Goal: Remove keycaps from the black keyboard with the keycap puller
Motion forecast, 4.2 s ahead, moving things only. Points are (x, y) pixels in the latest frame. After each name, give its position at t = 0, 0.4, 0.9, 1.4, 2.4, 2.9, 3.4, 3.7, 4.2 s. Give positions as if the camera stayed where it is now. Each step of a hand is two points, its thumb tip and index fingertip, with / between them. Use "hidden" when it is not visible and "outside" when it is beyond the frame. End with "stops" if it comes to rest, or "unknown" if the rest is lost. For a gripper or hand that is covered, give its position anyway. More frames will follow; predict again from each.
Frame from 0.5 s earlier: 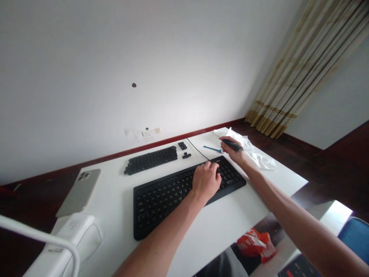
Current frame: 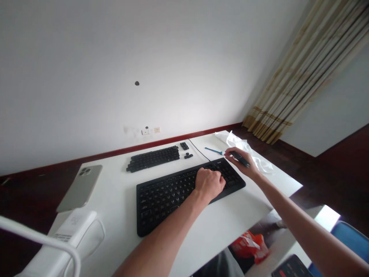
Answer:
black pen-shaped keycap puller: (239, 158) (222, 152) (243, 171) (231, 169) (204, 138) (203, 140) (212, 134) (239, 145) (237, 145)
small blue brush: (214, 151) (213, 150) hidden hidden hidden hidden hidden (238, 167) hidden
left hand: (222, 176)/(218, 181) (222, 177)/(218, 180) (222, 177)/(218, 180) (223, 177)/(217, 181) (222, 178)/(218, 181) (222, 177)/(218, 181) (222, 177)/(218, 181) (221, 177)/(218, 179) (220, 175)/(219, 172)
right hand: (227, 157)/(227, 154) (216, 151)/(213, 149) (235, 166)/(233, 165) (221, 169)/(219, 166) (196, 139)/(199, 136) (196, 142)/(197, 138) (204, 132)/(204, 131) (226, 142)/(224, 139) (223, 150)/(226, 157)

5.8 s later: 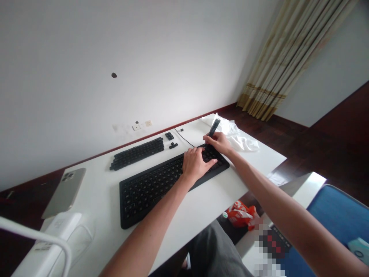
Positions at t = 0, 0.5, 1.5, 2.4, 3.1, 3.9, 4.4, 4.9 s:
black pen-shaped keycap puller: (213, 130) (212, 130) (211, 132) (224, 126) (215, 151) (199, 125) (190, 128) (194, 126)
left hand: (215, 159)/(204, 150) (212, 158)/(205, 151) (216, 163)/(207, 153) (216, 164)/(213, 152) (217, 167)/(215, 161) (217, 167)/(214, 164) stops
right hand: (203, 136)/(205, 142) (203, 139)/(204, 143) (203, 143)/(206, 147) (211, 130)/(209, 132) (204, 152)/(206, 150) (188, 129)/(192, 123) (183, 131)/(184, 126) (187, 130)/(189, 125)

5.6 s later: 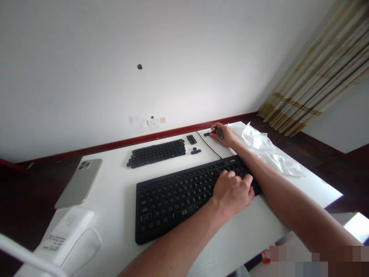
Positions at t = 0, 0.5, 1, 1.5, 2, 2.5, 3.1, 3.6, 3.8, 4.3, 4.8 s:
black pen-shaped keycap puller: (220, 133) (219, 133) (221, 132) (252, 129) (265, 147) (265, 142) (262, 144) (260, 144) (259, 145) (254, 146) (257, 144)
left hand: (252, 187)/(247, 185) (253, 187)/(247, 185) (253, 187)/(247, 185) (254, 189)/(249, 179) (253, 185)/(247, 175) (259, 199)/(249, 170) (256, 198)/(252, 173) stops
right hand: (209, 135)/(212, 130) (209, 136)/(212, 131) (212, 133)/(213, 128) (232, 128)/(228, 127) (244, 145)/(244, 142) (249, 143)/(249, 147) (246, 147)/(247, 150) (246, 150)/(245, 154) (245, 152)/(244, 155) (245, 153)/(243, 158) (247, 150)/(245, 158)

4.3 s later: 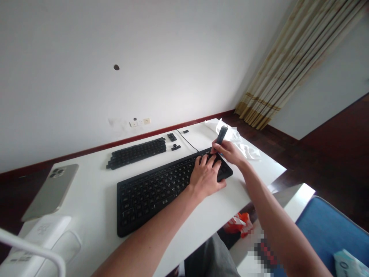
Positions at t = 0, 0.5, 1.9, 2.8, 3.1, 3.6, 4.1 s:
black pen-shaped keycap puller: (220, 138) (222, 136) (225, 137) (231, 145) (229, 157) (221, 157) (202, 124)
left hand: (225, 179)/(221, 162) (225, 179)/(221, 163) (225, 179)/(221, 163) (225, 180)/(226, 175) (226, 180)/(224, 179) (225, 180)/(225, 179) (226, 180)/(227, 178)
right hand: (213, 144)/(214, 149) (215, 142)/(215, 149) (216, 143)/(216, 148) (219, 140)/(219, 139) (216, 153)/(218, 151) (211, 155)/(212, 152) (191, 127)/(196, 125)

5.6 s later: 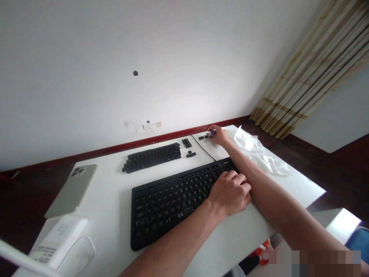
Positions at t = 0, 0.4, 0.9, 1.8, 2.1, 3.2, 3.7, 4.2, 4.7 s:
black pen-shaped keycap puller: (212, 133) (212, 133) (212, 132) (265, 152) (262, 149) (244, 141) (243, 141) (241, 147) (242, 142)
left hand: (250, 192)/(246, 192) (250, 192)/(245, 191) (250, 192)/(245, 191) (250, 198)/(253, 180) (252, 200)/(250, 177) (248, 197)/(248, 176) (247, 196)/(248, 176) stops
right hand: (208, 135)/(208, 133) (206, 134)/(208, 132) (207, 133)/(208, 131) (247, 150)/(245, 150) (243, 152)/(244, 150) (236, 156)/(236, 153) (236, 157)/(235, 154) (236, 165)/(235, 162) (236, 161)/(235, 158)

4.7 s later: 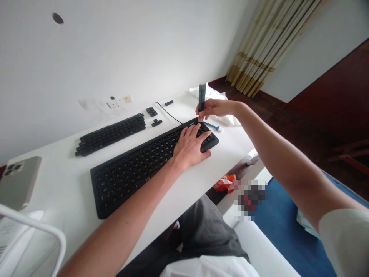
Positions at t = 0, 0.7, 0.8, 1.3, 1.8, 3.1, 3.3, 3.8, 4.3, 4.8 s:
black pen-shaped keycap puller: (202, 99) (211, 103) (211, 103) (219, 105) hidden (183, 88) (184, 93) (183, 95) (184, 94) (185, 87)
left hand: (208, 150)/(210, 132) (209, 149)/(210, 133) (209, 149)/(210, 132) (210, 150)/(209, 133) (210, 151)/(213, 139) (210, 149)/(213, 144) stops
right hand: (198, 120)/(198, 118) (203, 121)/(202, 121) (204, 121)/(202, 120) (206, 120)/(203, 117) unknown

